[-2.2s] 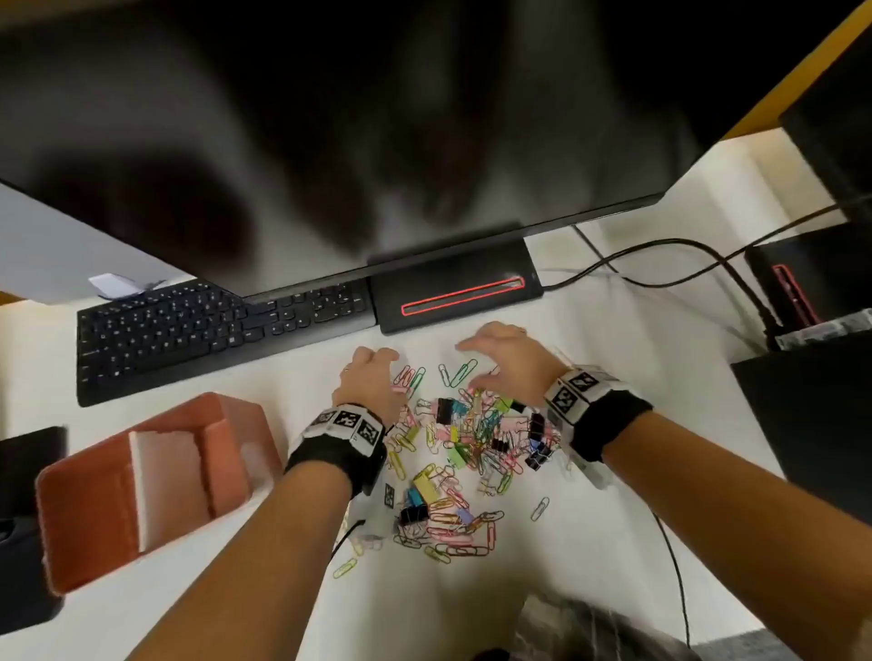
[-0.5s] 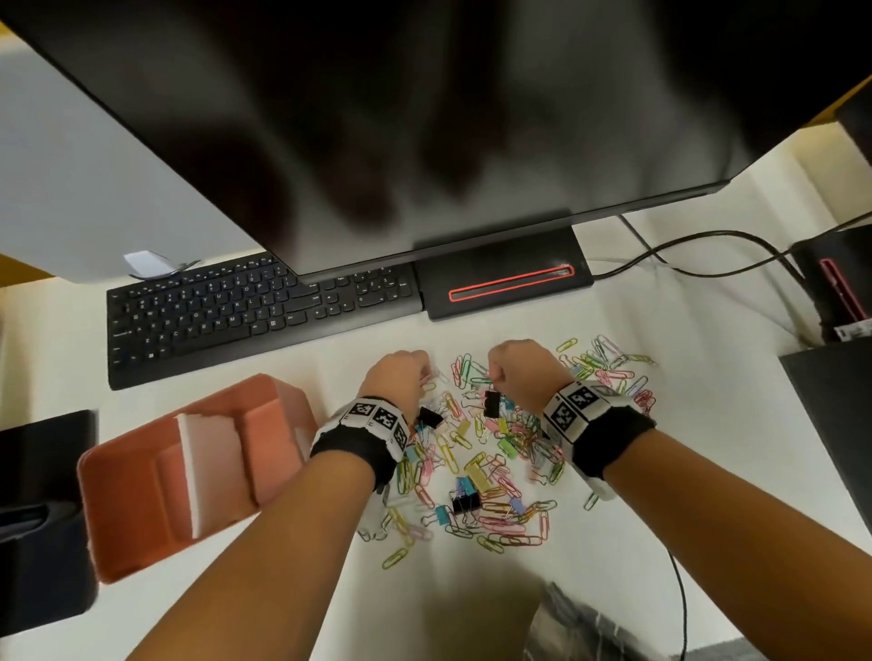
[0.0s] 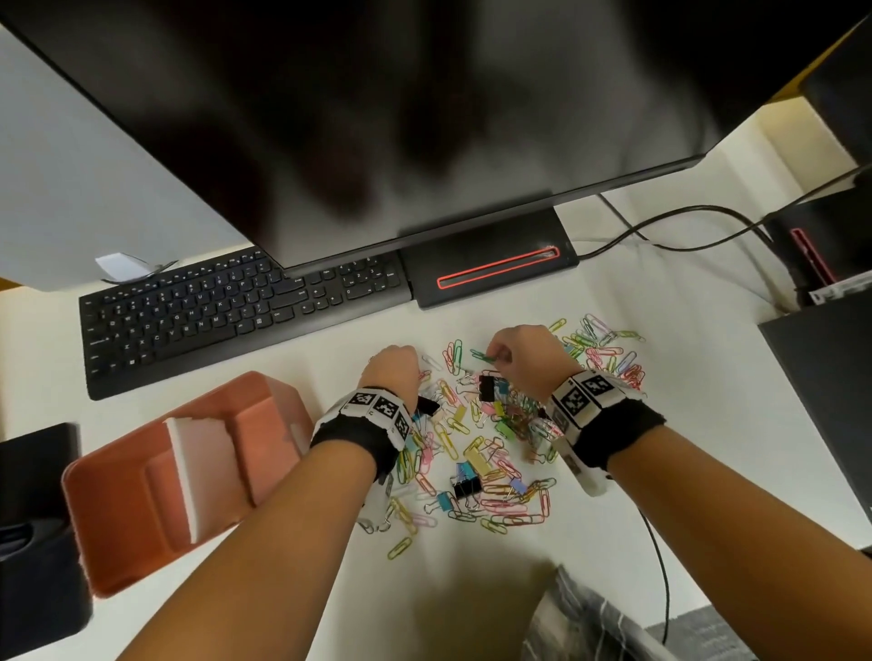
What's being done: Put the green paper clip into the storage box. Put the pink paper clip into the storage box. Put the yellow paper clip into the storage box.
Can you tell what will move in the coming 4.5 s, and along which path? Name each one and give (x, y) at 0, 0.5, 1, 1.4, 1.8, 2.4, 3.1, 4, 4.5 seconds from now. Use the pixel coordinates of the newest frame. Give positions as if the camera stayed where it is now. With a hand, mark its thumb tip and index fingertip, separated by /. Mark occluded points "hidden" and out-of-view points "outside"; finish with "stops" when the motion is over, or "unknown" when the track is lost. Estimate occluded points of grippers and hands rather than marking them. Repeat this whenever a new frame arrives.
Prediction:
green paper clip: (481, 356) (342, 387) (294, 443) (256, 486) (256, 486) hidden hidden hidden hidden
pink paper clip: hidden (274, 365) (263, 412) (254, 447) (254, 447) hidden hidden hidden hidden
left hand: (410, 381)/(407, 371) (280, 377)/(276, 381) (300, 437)/(296, 398) (375, 466)/(353, 402) (378, 443)/(378, 426) (287, 437)/(289, 429) (403, 469)/(383, 426) (378, 451)/(385, 439) (377, 448)/(387, 437)
right hand: (498, 352)/(488, 355) (359, 393)/(340, 391) (391, 376)/(380, 355) (434, 385)/(428, 357) (446, 398)/(434, 388) (330, 395)/(323, 387) (409, 361)/(396, 343) (421, 399)/(417, 393) (424, 400)/(420, 398)

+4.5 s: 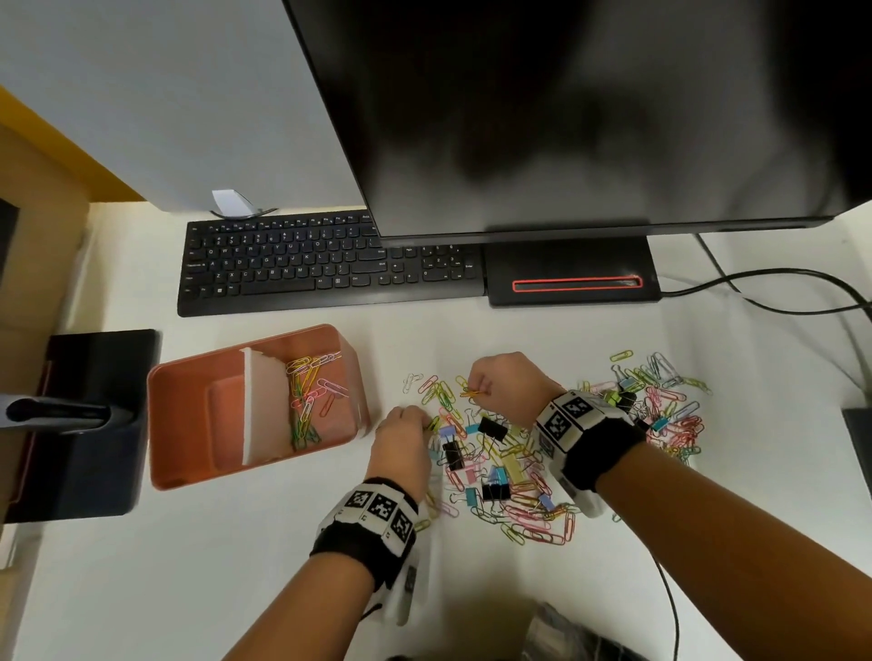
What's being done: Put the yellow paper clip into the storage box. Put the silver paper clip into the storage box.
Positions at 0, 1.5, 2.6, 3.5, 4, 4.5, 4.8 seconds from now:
yellow paper clip: hidden hidden hidden (475, 405) (477, 406) (367, 367) hidden
left hand: (419, 427)/(430, 419) (381, 474)/(386, 462) (410, 430)/(406, 388) (445, 425)/(446, 388) (437, 408)/(446, 414) (328, 357)/(331, 357) (309, 401)/(317, 386)
right hand: (475, 393)/(470, 390) (461, 410)/(445, 410) (475, 365)/(469, 337) (491, 398)/(478, 396) (492, 398)/(476, 400) (378, 362)/(365, 357) (359, 372)/(353, 356)

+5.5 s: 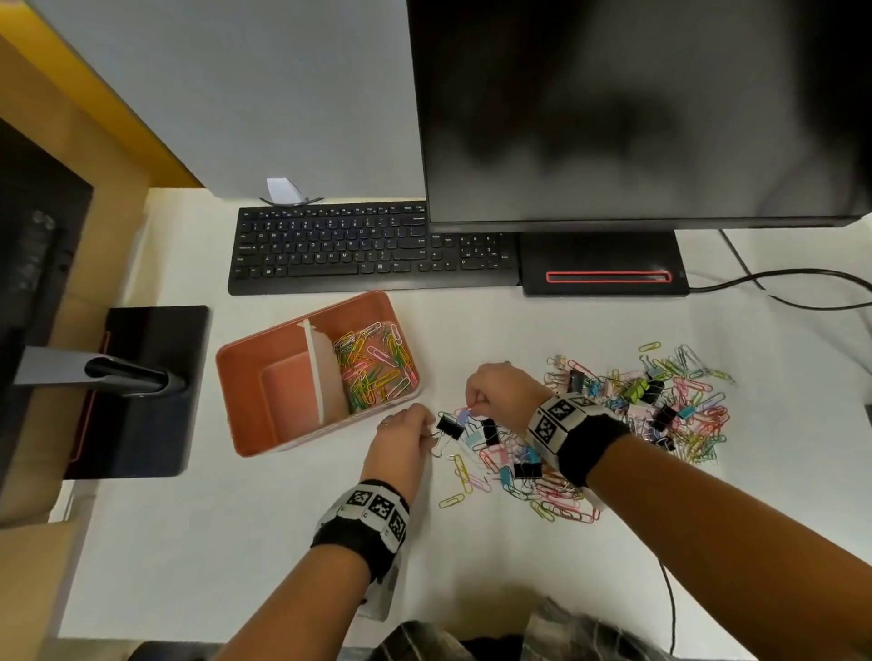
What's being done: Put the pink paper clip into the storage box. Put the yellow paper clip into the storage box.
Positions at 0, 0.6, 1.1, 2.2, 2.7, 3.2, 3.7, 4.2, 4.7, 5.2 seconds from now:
yellow paper clip: hidden hidden (476, 461) (471, 458) (469, 445) (463, 434) hidden hidden hidden hidden
pink paper clip: hidden hidden hidden (494, 451) (506, 431) (508, 399) (374, 335) hidden hidden hidden
left hand: (429, 435)/(432, 422) (449, 481)/(463, 455) (459, 466)/(464, 448) (453, 461)/(449, 463) (448, 466)/(456, 459) (455, 439)/(457, 439) (351, 352)/(341, 329) (427, 455)/(424, 440) (452, 438)/(459, 439) (462, 390)/(469, 378)
right hand: (471, 404)/(471, 403) (502, 399)/(495, 398) (512, 454)/(494, 415) (517, 440)/(503, 442) (512, 427)/(506, 429) (505, 399)/(504, 401) (377, 336)/(375, 312) (485, 469)/(473, 448) (511, 434)/(510, 443) (537, 405)/(523, 400)

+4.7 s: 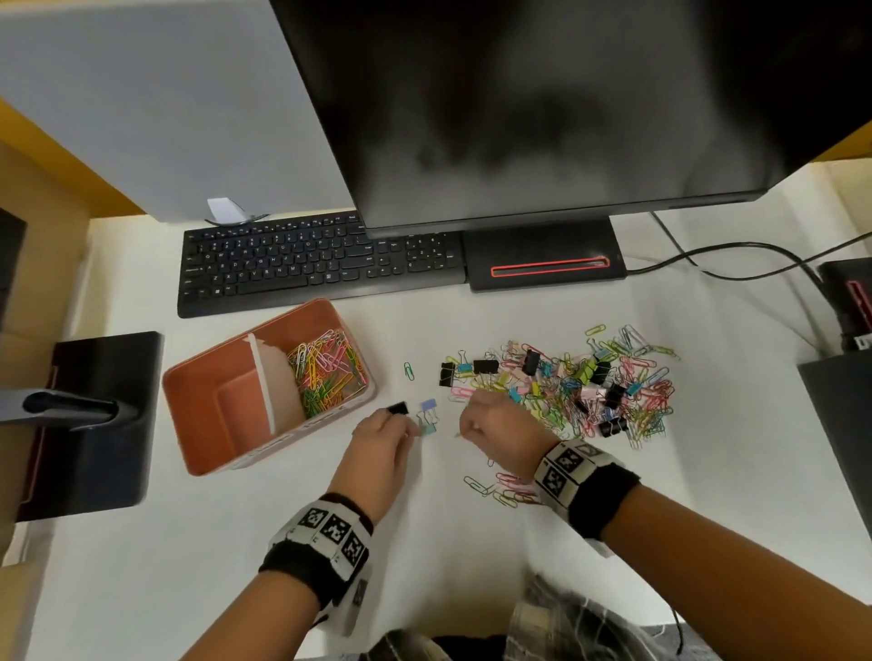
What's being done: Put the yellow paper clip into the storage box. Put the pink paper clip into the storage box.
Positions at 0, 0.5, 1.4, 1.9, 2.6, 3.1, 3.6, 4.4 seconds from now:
pink paper clip: hidden hidden hidden hidden hidden (520, 388) (530, 384) (321, 355)
left hand: (408, 437)/(415, 437) (417, 389)/(424, 377) (432, 377)/(434, 367) (474, 416)/(484, 406) (454, 359)/(458, 364) (447, 351)/(450, 349) (433, 373)/(445, 366) (303, 346)/(315, 321)
right hand: (467, 427)/(468, 436) (491, 396)/(478, 393) (521, 375)/(512, 371) (520, 389)/(498, 392) (520, 390)/(511, 395) (527, 383)/(516, 387) (534, 382)/(524, 383) (339, 375)/(323, 343)

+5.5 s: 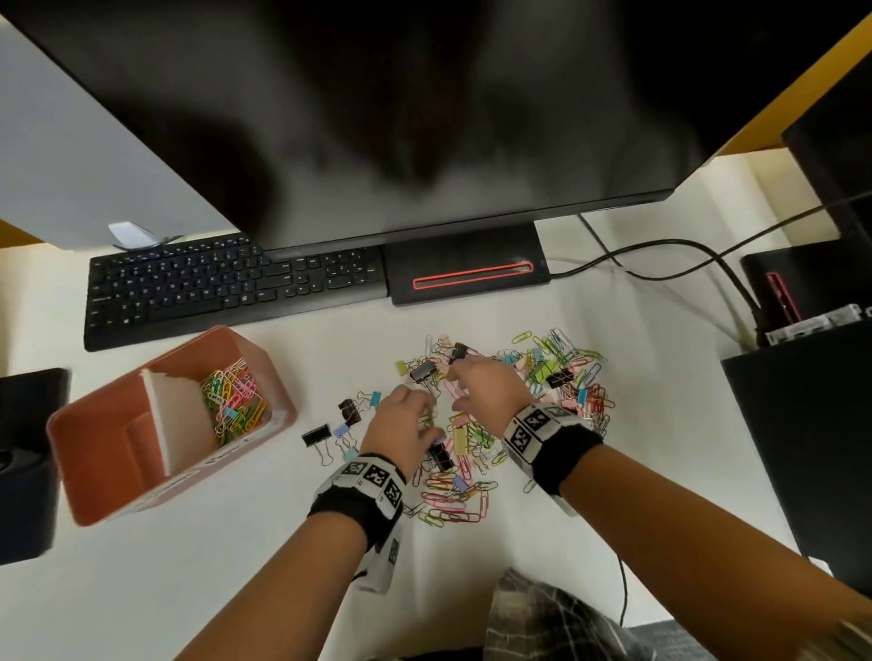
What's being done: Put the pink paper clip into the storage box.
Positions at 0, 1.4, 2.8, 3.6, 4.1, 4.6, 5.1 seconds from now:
left hand: (442, 426)/(435, 402) (421, 419)/(417, 410) (445, 392)/(444, 392) (399, 385)/(398, 387) (186, 403)/(188, 404) (188, 410)/(186, 404) (183, 474)/(165, 485)
right hand: (453, 401)/(451, 376) (509, 420)/(502, 426) (511, 407)/(496, 386) (487, 384)/(483, 379) (188, 390)/(186, 381) (221, 371)/(212, 351) (226, 418)/(229, 419)

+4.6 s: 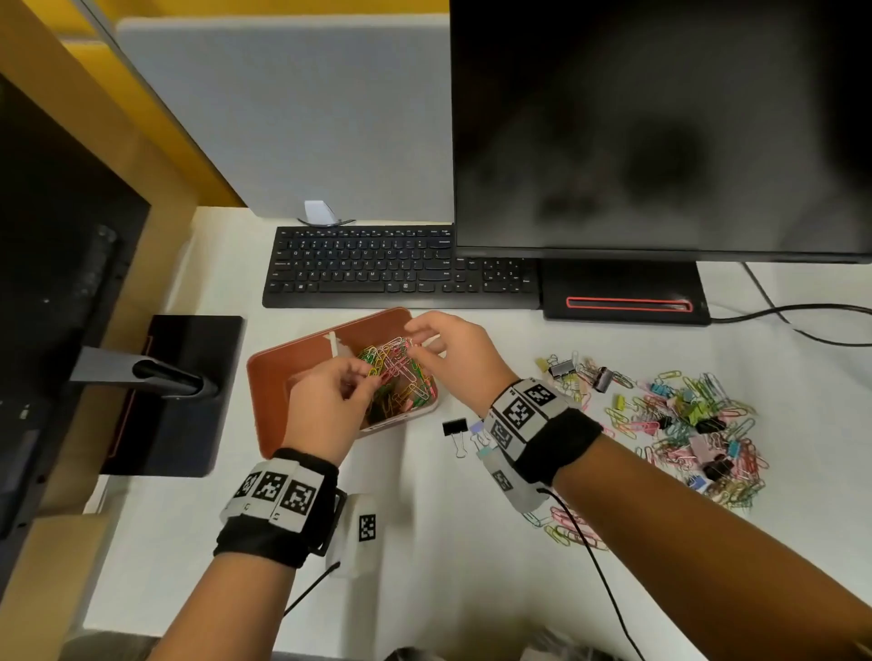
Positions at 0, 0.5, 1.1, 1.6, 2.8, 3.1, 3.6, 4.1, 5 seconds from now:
small blue binder clip: hidden hidden hidden hidden (397, 336) (394, 353) (425, 334) (458, 313) (516, 369)
left hand: (377, 376)/(374, 370) (358, 433)/(344, 439) (361, 429)/(348, 433) (363, 430)/(349, 433) (364, 429)/(350, 433) (363, 429)/(350, 431) (363, 428)/(349, 433) (366, 432)/(350, 430) (561, 424)/(573, 406)
right hand: (412, 347)/(404, 328) (391, 391)/(389, 392) (396, 382)/(383, 376) (376, 362)/(372, 350) (396, 346)/(382, 340) (388, 362)/(386, 363) (402, 361)/(403, 364) (440, 323)/(435, 313) (626, 426)/(614, 406)

